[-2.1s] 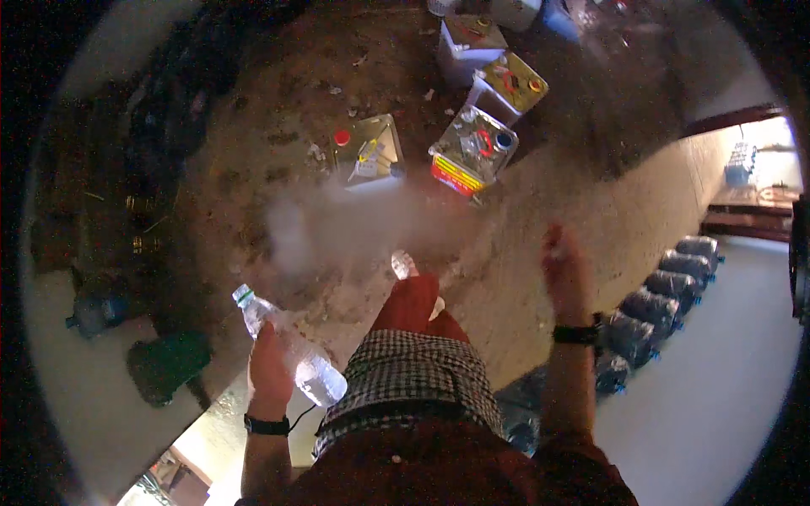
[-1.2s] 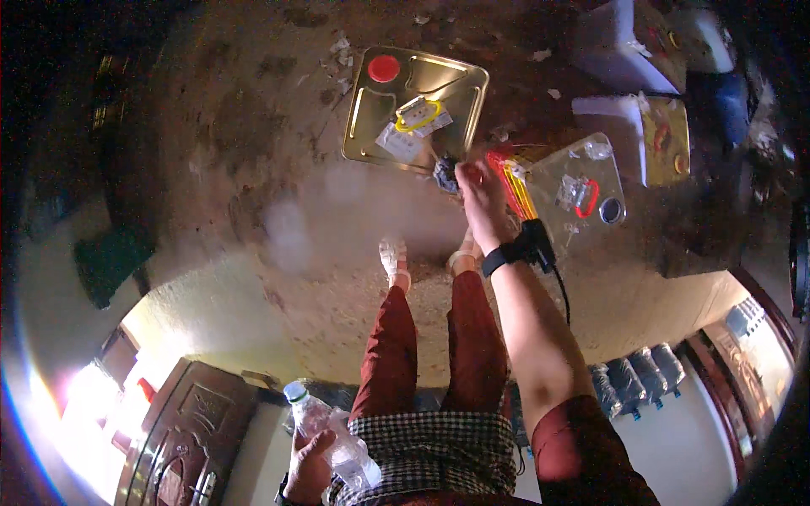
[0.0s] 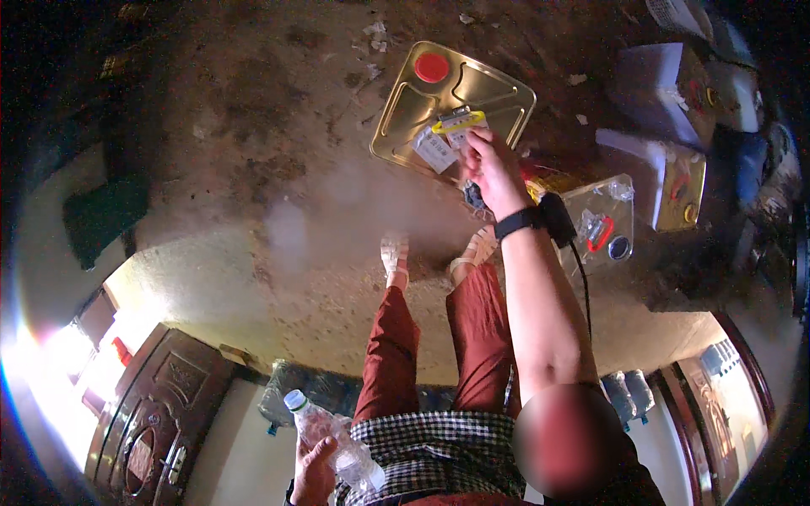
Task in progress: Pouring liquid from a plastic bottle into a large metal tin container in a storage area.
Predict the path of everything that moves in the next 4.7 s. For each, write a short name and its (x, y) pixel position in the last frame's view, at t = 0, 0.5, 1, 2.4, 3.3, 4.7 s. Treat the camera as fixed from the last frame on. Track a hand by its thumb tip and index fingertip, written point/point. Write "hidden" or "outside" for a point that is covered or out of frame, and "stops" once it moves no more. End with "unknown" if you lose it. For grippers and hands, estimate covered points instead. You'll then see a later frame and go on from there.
clear plastic bottle: (334, 443) (341, 442) (347, 441) (361, 442) (359, 445) (417, 454)
crumpled gray wad stopper: (475, 195) (475, 195) (479, 192) (519, 225) (547, 252) (680, 221)
left hand: (325, 439)/(323, 416) (338, 438)/(331, 413) (348, 441)/(337, 416) (366, 443)/(351, 415) (363, 447)/(346, 412) (429, 433)/(401, 395)
right hand: (471, 134)/(471, 136) (485, 203)/(503, 195) (466, 201)/(492, 183) (518, 230)/(516, 231) (549, 255)/(531, 246) (684, 227)/(667, 217)

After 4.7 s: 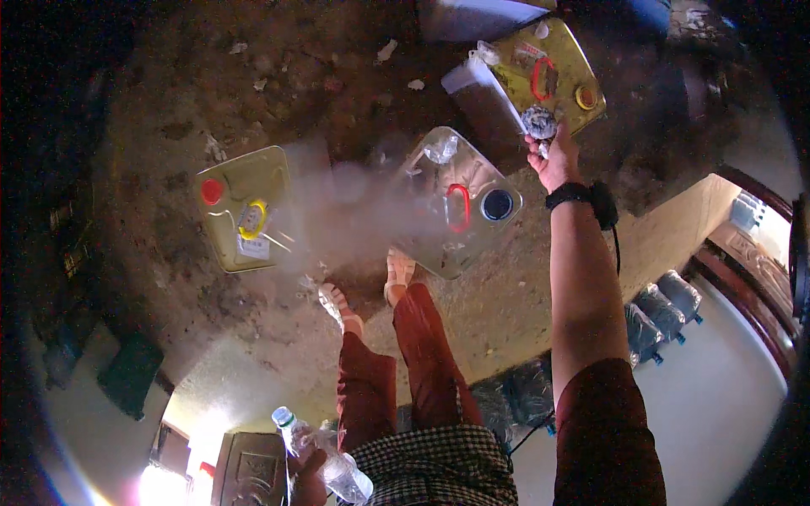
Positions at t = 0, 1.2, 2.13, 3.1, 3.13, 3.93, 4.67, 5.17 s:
clear plastic bottle: (325, 462) (330, 453) (324, 437) (320, 404) (321, 400) (405, 334) (421, 409) (460, 406)
left hand: (320, 444)/(307, 420) (332, 447)/(315, 419) (307, 438)/(312, 407) (299, 423)/(311, 366) (309, 420)/(312, 365) (235, 320)/(230, 298) (78, 417)/(75, 406) unknown
right hand: (564, 122)/(537, 126) (565, 129)/(564, 127) (550, 131)/(559, 118) (342, 388)/(342, 373) (338, 395)/(338, 375) (387, 345)/(409, 307) (413, 411)/(440, 399) (451, 407)/(479, 398)

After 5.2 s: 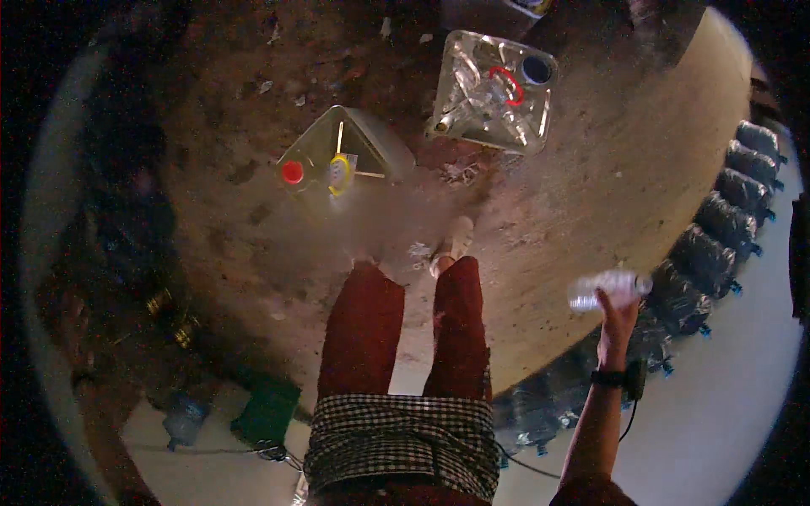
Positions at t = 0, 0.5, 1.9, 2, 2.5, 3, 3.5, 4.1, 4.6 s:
clear plastic bottle: (607, 290) (456, 219) (433, 190) (431, 189) (429, 191) (436, 194) (464, 201) (463, 217) (435, 226)
gold metal tin with red cap and yellow handle: (339, 170) (339, 170) (336, 176) (337, 176) (340, 176) (345, 180) (354, 184) (363, 192) (366, 185)
left hand: (80, 303)/(76, 289) (288, 164)/(275, 145) (281, 142)/(286, 152) (281, 143)/(286, 152) (284, 147)/(287, 156) (292, 158)/(284, 164) (305, 165)/(293, 170) (308, 183)/(293, 172) (323, 179)/(310, 172)
right hand: (599, 292)/(623, 275) (446, 228)/(465, 205) (439, 201)/(440, 172) (437, 199)/(438, 171) (434, 199)/(436, 173) (442, 201)/(443, 175) (446, 212)/(460, 187) (445, 228)/(467, 202) (418, 235)/(439, 212)

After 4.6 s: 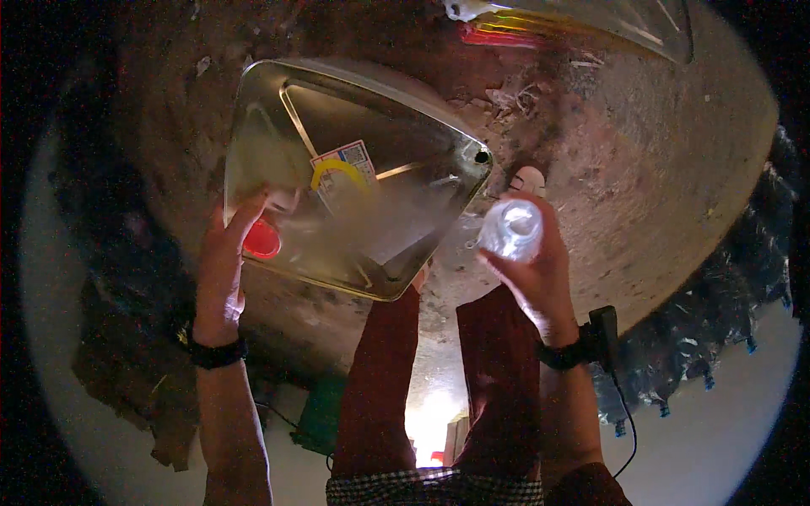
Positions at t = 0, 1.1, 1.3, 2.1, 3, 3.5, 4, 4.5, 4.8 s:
clear plastic bottle: (511, 230) (567, 229) (611, 213) (662, 268) (600, 183) (587, 164) (599, 164) (598, 169) (592, 174)
gold metal tin with red cap and yellow handle: (348, 180) (377, 184) (406, 164) (396, 226) (359, 223) (376, 224) (422, 234) (439, 215) (432, 218)
left hand: (257, 197)/(248, 180) (236, 287)/(201, 239) (239, 309)/(205, 256) (194, 299)/(186, 281) (170, 334)/(160, 301) (189, 347)/(171, 309) (250, 375)/(223, 327) (244, 372)/(196, 313) (252, 381)/(207, 321)
right hand: (482, 254)/(515, 199) (549, 278)/(553, 183) (607, 255)/(600, 163) (640, 298)/(659, 210) (597, 199)/(611, 156) (584, 180)/(594, 135) (592, 182)/(611, 135) (593, 183)/(609, 146) (593, 191)/(605, 153)

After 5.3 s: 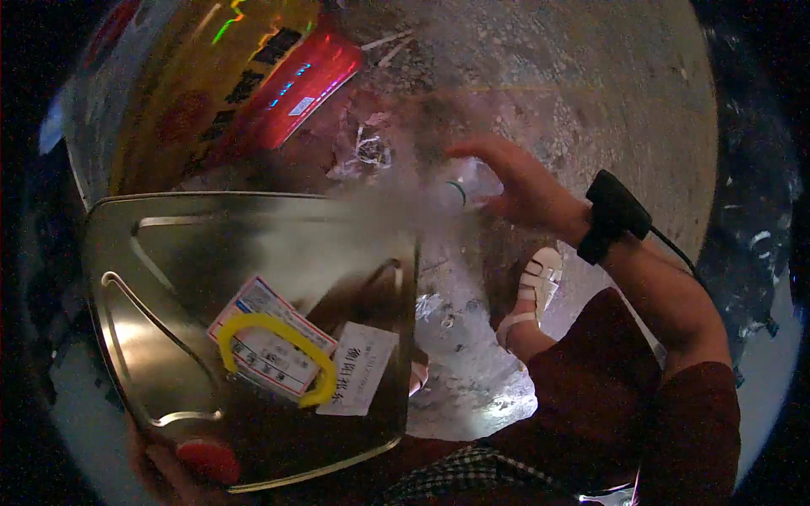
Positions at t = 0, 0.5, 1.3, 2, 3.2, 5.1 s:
clear plastic bottle: (470, 185) (454, 179) (454, 180) (451, 181) (462, 174) (466, 175)
gold metal tin with red cap and yellow handle: (263, 334) (269, 324) (272, 324) (273, 323) (276, 312) (289, 304)
left hand: (134, 429)/(132, 417) (134, 418)/(134, 410) (137, 419)/(134, 412) (141, 426)/(138, 418) (136, 441)/(120, 416) (149, 423)/(147, 414)

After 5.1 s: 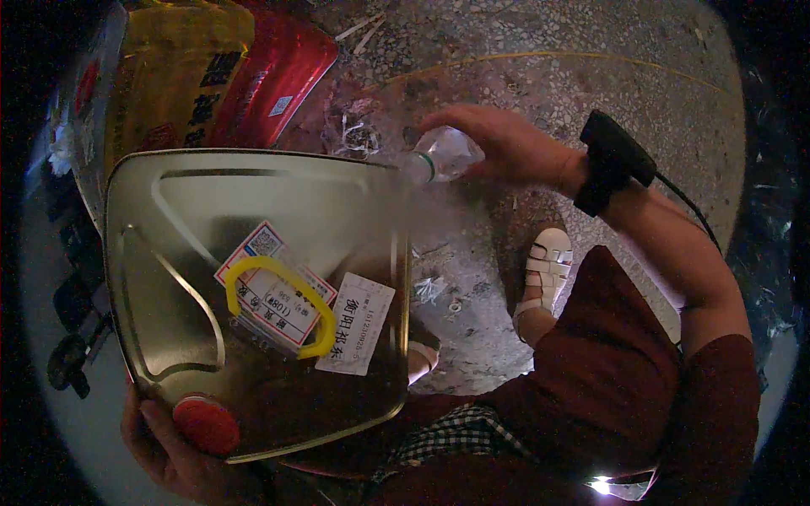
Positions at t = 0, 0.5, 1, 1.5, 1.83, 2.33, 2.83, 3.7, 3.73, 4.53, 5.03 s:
clear plastic bottle: (445, 154) (449, 159) (450, 160) (448, 158) (451, 159) (452, 158) (453, 157) (463, 163) stops
left hand: (142, 394)/(145, 389) (139, 395)/(143, 391) (142, 396)/(143, 392) (137, 400)/(137, 394) (140, 399)/(140, 390) (144, 404)/(140, 390) stops

